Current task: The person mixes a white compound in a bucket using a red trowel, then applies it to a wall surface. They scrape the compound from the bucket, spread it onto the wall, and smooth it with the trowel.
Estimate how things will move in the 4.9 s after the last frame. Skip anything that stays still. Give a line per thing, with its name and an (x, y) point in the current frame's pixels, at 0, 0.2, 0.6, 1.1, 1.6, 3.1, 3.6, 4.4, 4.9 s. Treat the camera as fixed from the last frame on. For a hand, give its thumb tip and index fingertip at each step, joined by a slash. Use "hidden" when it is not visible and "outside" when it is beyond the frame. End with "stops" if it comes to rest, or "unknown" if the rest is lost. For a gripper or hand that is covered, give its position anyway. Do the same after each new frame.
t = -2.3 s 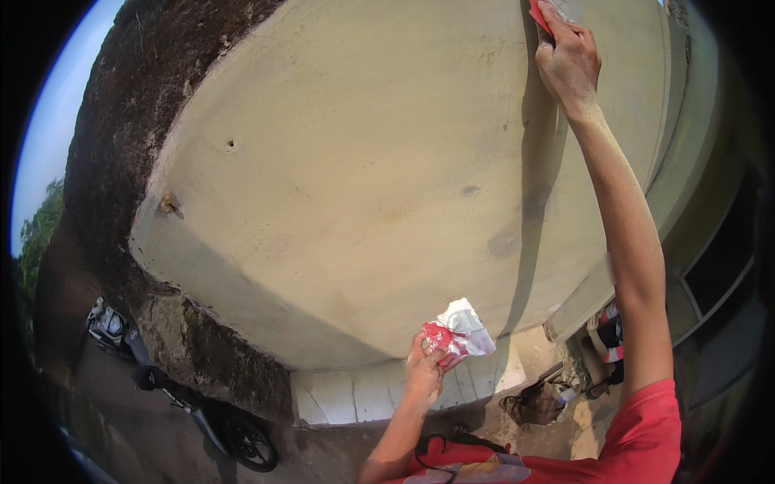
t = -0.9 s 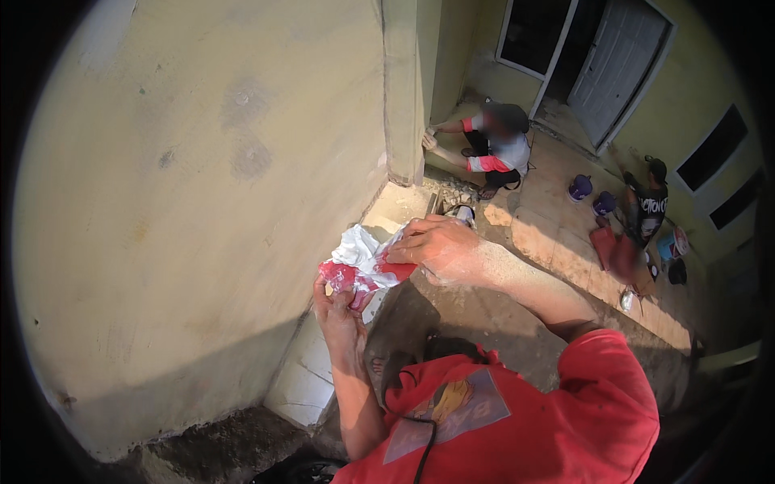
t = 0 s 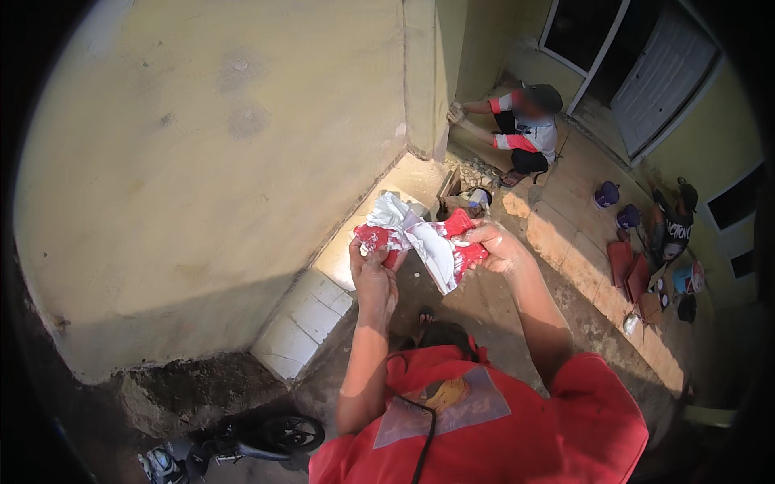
red putty scraper: (385, 232) (375, 239) (320, 271) (222, 330) (203, 341) (206, 354) (210, 355) (198, 331) (217, 338)
red putty scraper: (446, 250) (436, 251) (387, 243) (118, 276) (84, 257) (121, 257) (127, 267) (197, 317) (223, 349)
left hand: (385, 248)/(369, 227) (371, 257)/(357, 235) (313, 298)/(298, 276) (223, 348)/(212, 333) (206, 361)/(197, 344) (207, 374)/(198, 359) (210, 374)/(202, 359) (199, 346)/(189, 333) (221, 354)/(211, 337)
right hand: (461, 237)/(450, 234) (453, 239)/(440, 231) (409, 240)/(393, 226) (137, 292)/(119, 275) (103, 264)/(75, 265) (141, 273)/(112, 267) (148, 281)/(119, 272) (211, 322)/(190, 314) (234, 353)/(218, 346)

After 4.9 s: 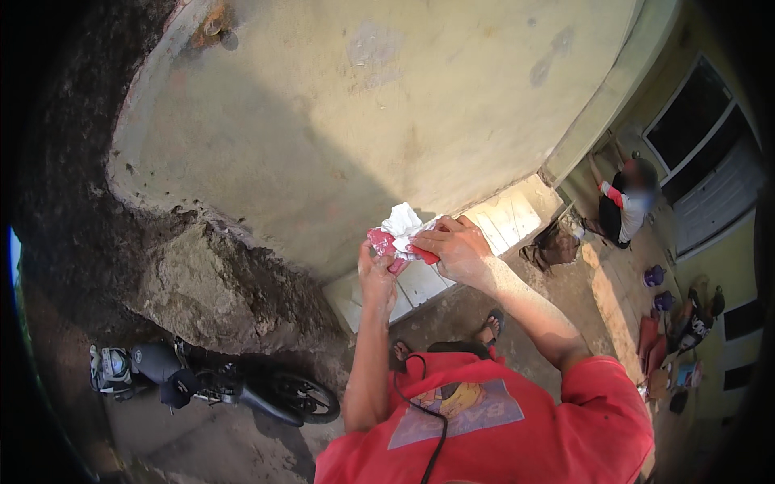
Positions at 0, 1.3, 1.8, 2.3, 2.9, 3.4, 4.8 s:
red putty scraper: (395, 236) (345, 264) (329, 278) (335, 278) (343, 271) (344, 270) (365, 270)
red putty scraper: (424, 246) (404, 91) (294, 122) (321, 152) (376, 107) (334, 171) (403, 69)
left hand: (391, 256)/(380, 234) (337, 281)/(326, 264) (335, 284)/(325, 268) (336, 290)/(326, 271) (336, 290)/(325, 271) (336, 290)/(325, 272) (361, 287)/(350, 266)
right hand: (438, 255)/(418, 240) (378, 115)/(396, 89) (292, 154)/(297, 109) (328, 175)/(331, 139) (366, 126)/(378, 100) (354, 183)/(348, 153) (394, 105)/(376, 95)

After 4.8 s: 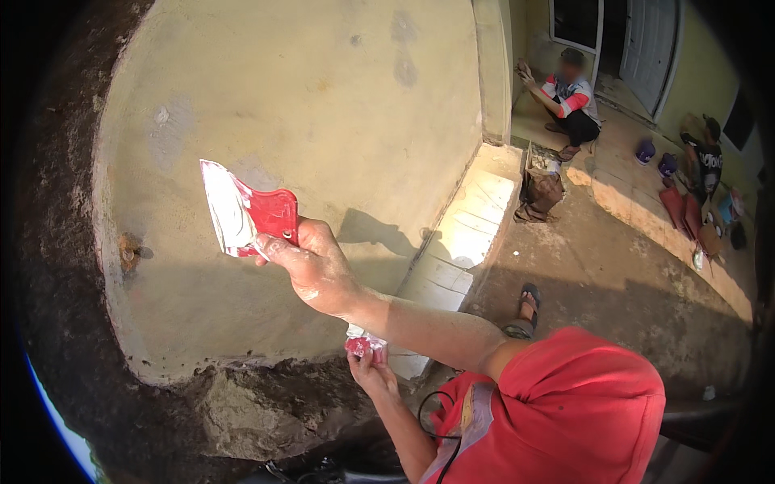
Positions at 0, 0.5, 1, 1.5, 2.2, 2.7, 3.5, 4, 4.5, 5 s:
red putty scraper: (364, 342) (449, 257) (521, 169) (521, 124) (521, 107) (531, 99) (520, 89) (528, 80) (525, 67) (524, 66)
red putty scraper: (248, 213) (531, 234) (576, 150) (568, 105) (556, 97) (559, 94) (581, 115) (578, 99) (573, 92) (571, 89)
left hand: (368, 358)/(351, 345) (442, 275)/(429, 258) (517, 183)/(503, 172) (519, 135)/(503, 127) (509, 111)/(503, 104) (523, 99)/(519, 94) (509, 93)/(501, 85) (522, 89)/(508, 80) (523, 78)/(504, 73) (523, 75)/(501, 68)
right hand: (260, 247)/(246, 246) (545, 243)/(538, 234) (586, 156)/(581, 152) (578, 110)/(569, 102) (559, 107)/(551, 87) (559, 109)/(555, 90) (589, 121)/(585, 116) (587, 104)/(581, 101) (580, 94)/(574, 92) (578, 90)/(572, 88)

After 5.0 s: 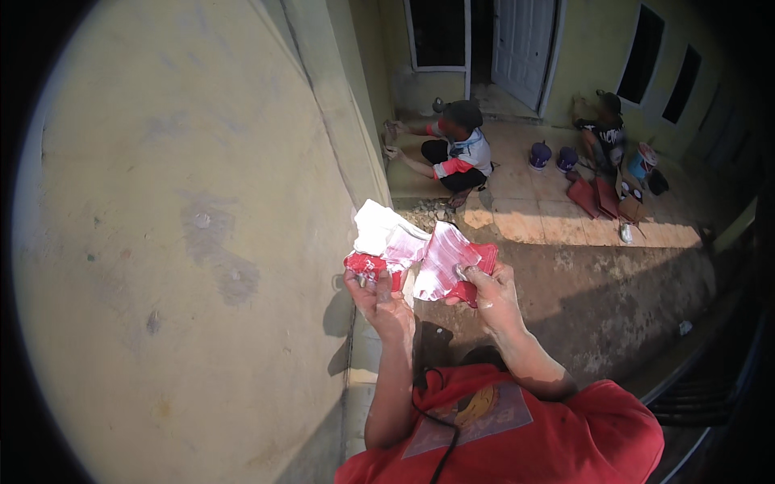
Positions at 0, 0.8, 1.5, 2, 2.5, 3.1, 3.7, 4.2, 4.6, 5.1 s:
red putty scraper: (384, 246) (381, 248) (387, 268) (338, 315) (338, 309) (341, 305) (338, 309) (339, 310) (336, 302) (340, 304)
red putty scraper: (453, 266) (444, 254) (428, 264) (256, 224) (108, 35) (117, 11) hidden hidden (120, 141) (363, 269)
left hand: (385, 270)/(355, 257) (384, 270)/(361, 254) (391, 281)/(376, 269) (346, 331)/(326, 320) (344, 329)/(323, 319) (353, 322)/(326, 320) (350, 328)/(324, 324) (349, 327)/(325, 322) (347, 320)/(321, 316) (346, 320)/(321, 314)
right hand: (462, 267)/(454, 259) (453, 251)/(445, 248) (431, 253)/(422, 255) (268, 220)/(262, 220) (103, 67)/(112, 39) (101, 44)/(111, 38) (64, 86)/(75, 68) unknown

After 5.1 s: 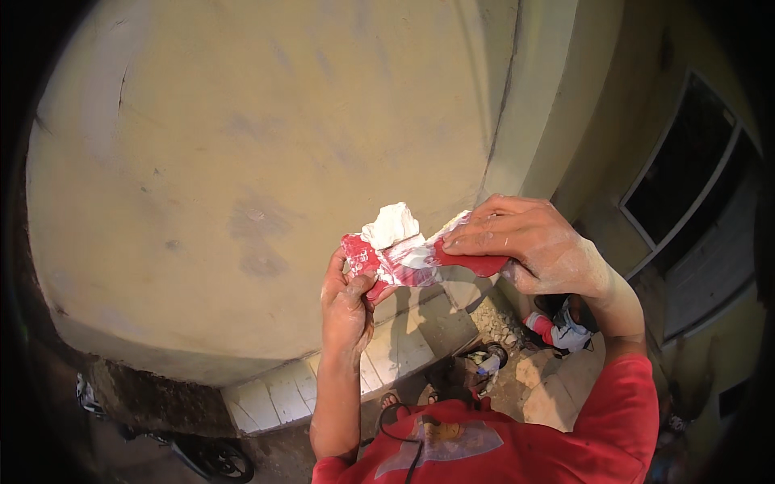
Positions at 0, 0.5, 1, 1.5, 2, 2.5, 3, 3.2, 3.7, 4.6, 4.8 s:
red putty scraper: (387, 254) (398, 257) (385, 256) (389, 255) (375, 259) (391, 262) (383, 264) (390, 262) (388, 266) (379, 276) (381, 277)
red putty scraper: (463, 246) (431, 250) (479, 177) hidden hidden hidden hidden hidden outside hidden hidden
left hand: (370, 272)/(360, 239) (384, 270)/(375, 242) (368, 270)/(367, 243) (367, 275)/(367, 246) (357, 274)/(347, 257) (369, 283)/(360, 255) (366, 281)/(357, 256) (372, 277)/(366, 253) (366, 280)/(363, 257) (360, 295)/(348, 262) (363, 294)/(350, 259)
right hand: (510, 272)/(458, 246) (459, 254)/(429, 245) (505, 164)/(488, 160) unknown

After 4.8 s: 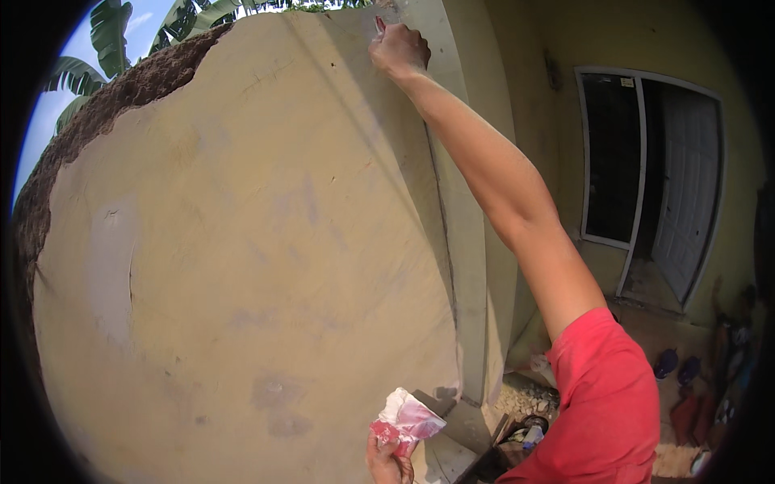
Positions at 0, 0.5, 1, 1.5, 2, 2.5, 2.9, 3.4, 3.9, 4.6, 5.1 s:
red putty scraper: (406, 422) (398, 426) (403, 425) (362, 381) (282, 158) (266, 150) (246, 188) (236, 217) (227, 218) (223, 241) (224, 240)
red putty scraper: (379, 27) (293, 146) (262, 57) (268, 108) (329, 14) (332, 23) outside (295, 19) (304, 126) (274, 115) (315, 117)
left hand: (397, 440)/(374, 418) (386, 448)/(375, 426) (392, 445)/(380, 424) (347, 402)/(336, 375) (243, 165)/(253, 166) (223, 155)/(226, 159) (202, 200)/(208, 201) (196, 229)/(209, 225) (194, 230)/(208, 217) (192, 254)/(203, 237) (189, 249)/(200, 237)
right hand: (378, 37)/(387, 41) (320, 152)/(309, 127) (265, 88)/(267, 73) (298, 100)/(292, 99) (332, 32)/(344, 19) (339, 41)/(336, 34) outside/(402, 7) (322, 7)/(324, 16) (319, 140)/(308, 120) (275, 136)/(277, 121) (320, 139)/(313, 113)

